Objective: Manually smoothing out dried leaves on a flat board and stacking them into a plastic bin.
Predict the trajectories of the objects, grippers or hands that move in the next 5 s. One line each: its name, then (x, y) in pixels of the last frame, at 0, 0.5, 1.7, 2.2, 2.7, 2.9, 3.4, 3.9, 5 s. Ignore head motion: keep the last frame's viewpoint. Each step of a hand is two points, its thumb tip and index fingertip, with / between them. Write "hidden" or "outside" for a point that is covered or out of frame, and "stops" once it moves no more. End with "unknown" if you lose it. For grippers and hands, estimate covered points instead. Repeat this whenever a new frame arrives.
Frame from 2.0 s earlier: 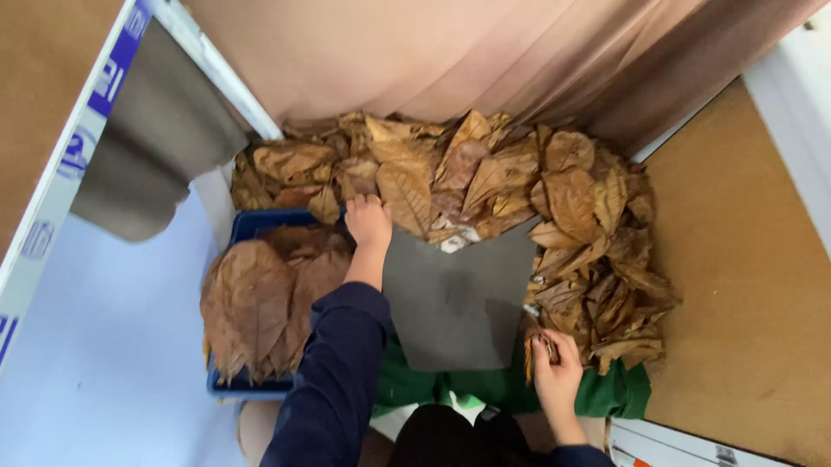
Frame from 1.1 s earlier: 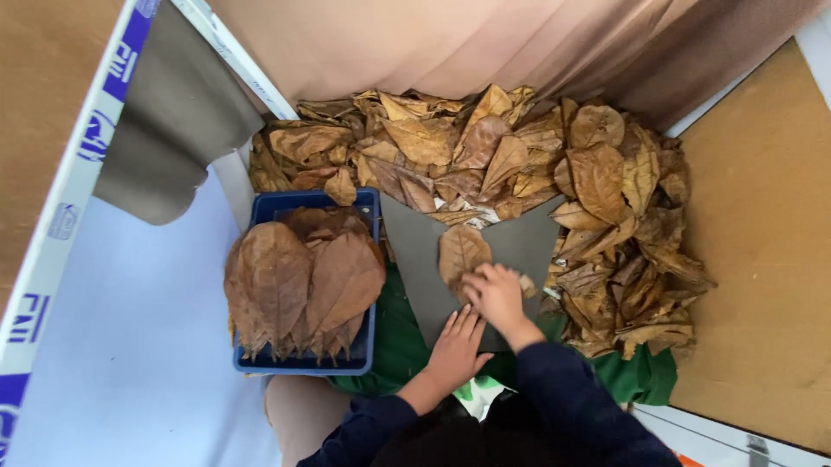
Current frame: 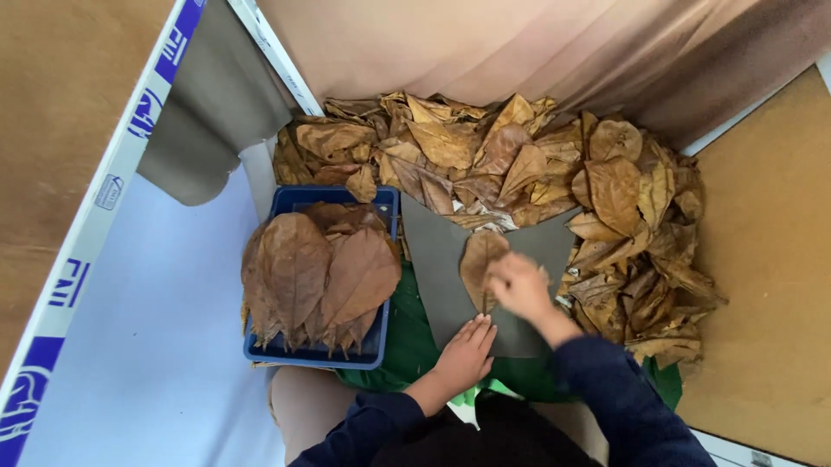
crumpled brown-stained wiping cloth: (514, 279) (512, 240) (540, 311) (540, 307) (519, 265) (515, 249) (505, 248) (508, 268) (497, 298)
oval reddish-tan dried leaf: (483, 269) (485, 273) (486, 261) (484, 284) (477, 285) (478, 283) (478, 284) (476, 281) (481, 272)
left hand: (492, 359)/(495, 327) (497, 361)/(498, 326) (501, 293)/(494, 289) (468, 307)/(454, 292) (487, 367)/(482, 329) (487, 368)/(482, 328) (484, 366)/(483, 330) stops
right hand: (495, 276)/(489, 278) (491, 237)/(491, 229) (534, 301)/(543, 297) (539, 299)/(547, 295) (484, 254)/(485, 252) (485, 239)/(491, 232) (478, 241)/(480, 236) (475, 270)/(480, 272) (467, 310)/(466, 300)

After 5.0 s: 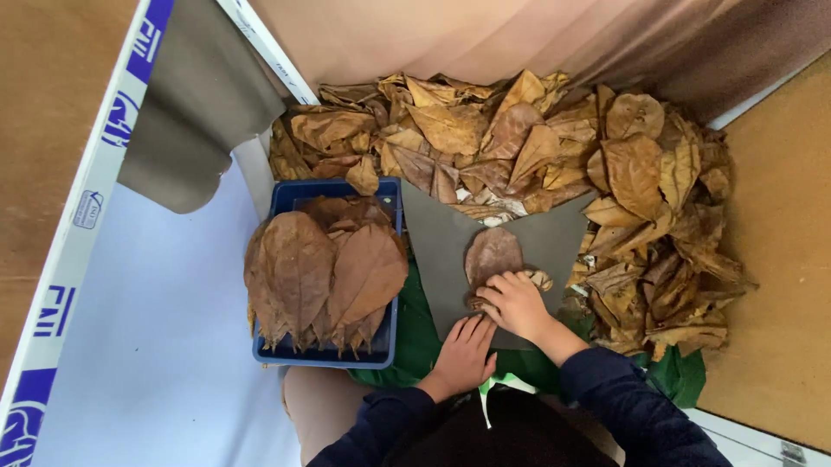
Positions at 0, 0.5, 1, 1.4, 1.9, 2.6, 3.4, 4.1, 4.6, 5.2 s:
crumpled brown-stained wiping cloth: (512, 289) (551, 268) (531, 302) (527, 298) (522, 293) (523, 292) (559, 296) (539, 241) (539, 269) (540, 273)
oval reddish-tan dried leaf: (493, 263) (495, 273) (496, 254) (333, 270) stops
wrinkled golden-brown dried leaf: (448, 130) (448, 130) (448, 130) (448, 130) (448, 130) (449, 127) (511, 273) (505, 276) (507, 270) (506, 269)
left hand: (497, 354)/(496, 321) (485, 331)/(483, 309) (476, 264)/(469, 263) (312, 279)/(302, 278) (432, 229)/(432, 223) (446, 130)/(444, 137) (511, 322)/(522, 311) (514, 360)/(511, 318) (510, 354)/(512, 320) (510, 353)/(512, 320)
right hand: (480, 302)/(478, 293) (554, 258)/(559, 250) (531, 302)/(535, 290) (525, 299)/(528, 289) (517, 297)/(523, 287) (519, 296)/(523, 285) (560, 290)/(566, 282) (519, 237)/(521, 230) (513, 267)/(513, 276) (507, 273)/(505, 272)

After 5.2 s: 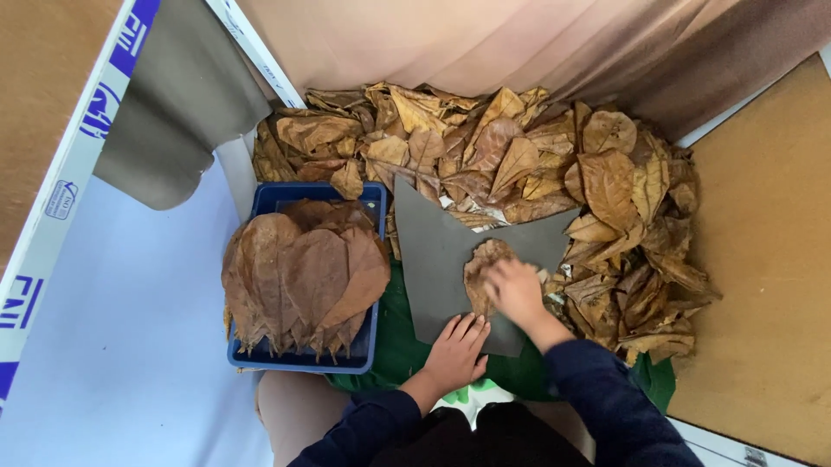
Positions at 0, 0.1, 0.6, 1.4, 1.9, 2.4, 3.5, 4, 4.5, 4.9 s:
crumpled brown-stained wiping cloth: (517, 279) (516, 251) (516, 281) (508, 238) (554, 303) (515, 303) (501, 242) (509, 250) (509, 268) (512, 277)
left hand: (487, 357)/(489, 324) (487, 356)/(488, 324) (486, 357)/(488, 324) (495, 357)/(488, 323) (482, 311)/(480, 318) (464, 321)/(464, 305) (471, 349)/(474, 320) stops
right hand: (485, 278)/(484, 277) (498, 242)/(497, 246) (484, 287)/(481, 282) (487, 233)/(496, 227) (547, 294)/(555, 287) (508, 293)/(515, 283) (481, 240)/(489, 233) (480, 245)/(484, 243) (474, 275)/(475, 271) (481, 285)/(475, 281)

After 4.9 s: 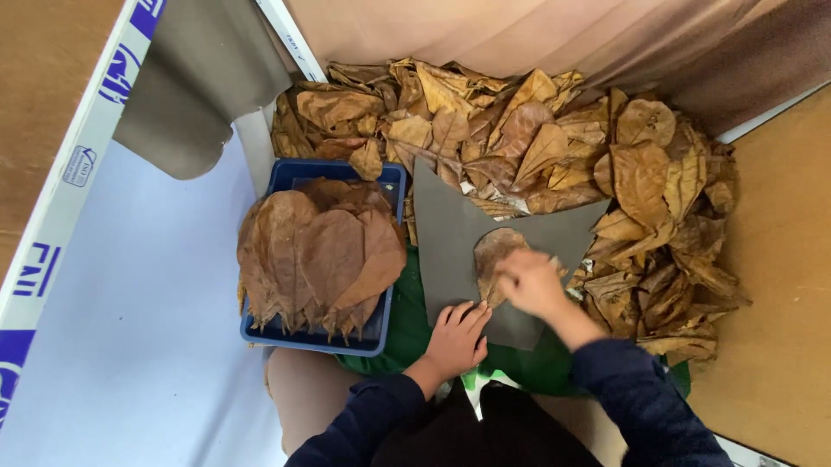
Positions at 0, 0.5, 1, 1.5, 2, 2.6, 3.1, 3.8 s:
crumpled brown-stained wiping cloth: (532, 270) (528, 240) (521, 225) (539, 325) (509, 318) (493, 311) (498, 309) (508, 322)
wrinkled golden-brown dried leaf: (499, 262) (498, 266) (497, 265) (506, 274) (310, 241) (308, 249) stops
glossy pinkish-brown dried leaf: (522, 131) (522, 131) (522, 131) (522, 131) (522, 131) (522, 131) (520, 131) (482, 239)
left hand: (485, 339)/(491, 310) (484, 337)/(490, 309) (486, 336)/(490, 309) (495, 270)/(483, 259) (283, 238)/(279, 244) (460, 191)/(452, 192) (485, 168)/(485, 168) (478, 271)/(471, 264)
right hand: (499, 276)/(494, 272) (509, 231)/(507, 226) (499, 220)/(505, 212) (535, 313)/(539, 305) (501, 314)/(508, 304) (476, 314)/(478, 302) (477, 314)/(480, 300) (494, 326)/(496, 313)

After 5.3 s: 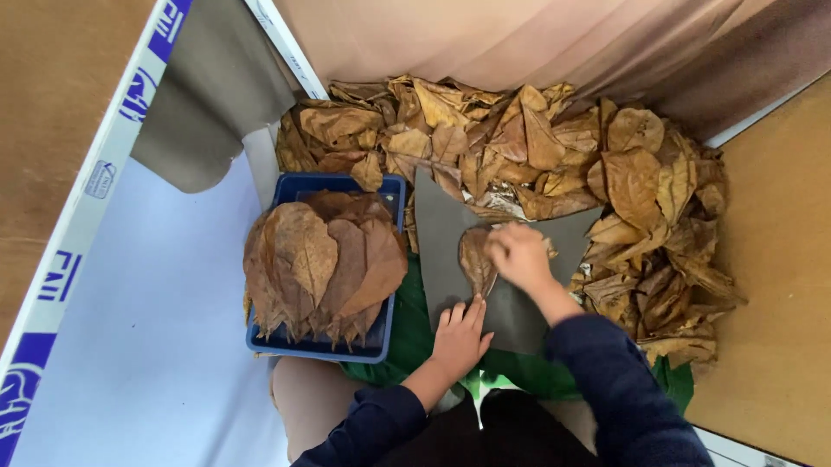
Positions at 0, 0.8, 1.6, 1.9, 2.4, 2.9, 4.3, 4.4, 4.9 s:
crumpled brown-stained wiping cloth: (519, 244) (514, 257) (555, 298) (518, 292) (513, 286) (528, 273) (522, 275) (525, 257) (521, 272)
glossy pinkish-brown dried leaf: (478, 258) (476, 257) (505, 248) (495, 269) (494, 269) stops
left hand: (492, 334)/(483, 302) (491, 333)/(482, 304) (506, 278)/(500, 277) (478, 282)/(471, 281) (496, 330)/(493, 310) (506, 352)/(495, 310) stops
right hand: (491, 243)/(488, 241) (474, 276)/(473, 269) (550, 287)/(554, 279) (514, 290)/(512, 280) (495, 288)/(498, 276) (495, 274)/(493, 267) (489, 280)/(484, 274) (490, 258)/(491, 251) (491, 278)/(485, 273)

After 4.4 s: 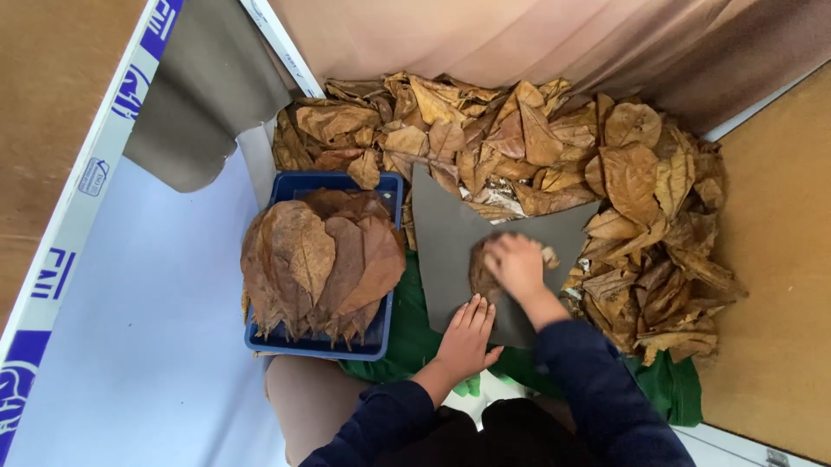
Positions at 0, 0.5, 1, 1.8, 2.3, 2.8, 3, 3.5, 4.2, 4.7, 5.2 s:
crumpled brown-stained wiping cloth: (522, 254) (518, 270) (515, 284) (520, 249) (533, 290) (508, 294) (510, 293) (508, 292) (516, 296) (518, 294) (533, 283)
glossy pinkish-brown dried leaf: (486, 266) (489, 261) (490, 262) (485, 270) (491, 266) (356, 239) (361, 238) (351, 226) (354, 238) stops
small smooth yellow-brown dried leaf: hidden hidden hidden hidden hidden hidden hidden hidden (518, 148) (507, 204) (495, 271)
left hand: (501, 349)/(493, 307) (506, 351)/(491, 306) (506, 359)/(491, 308) (505, 357)/(493, 314) (476, 272)/(465, 272) (363, 251)/(342, 232) (402, 281)/(390, 244) (382, 248)/(373, 231) (506, 148)/(509, 136) (488, 215)/(491, 239) (494, 329)/(482, 329)
right hand: (487, 256)/(488, 249) (488, 275)/(482, 271) (488, 293)/(483, 283) (486, 247)/(488, 241) (531, 279)/(536, 270) (502, 293)/(506, 284) (503, 293)/(505, 282) (498, 294)/(501, 284) (501, 295)/(506, 284) (509, 295)/(509, 285) (529, 277)/(529, 268)

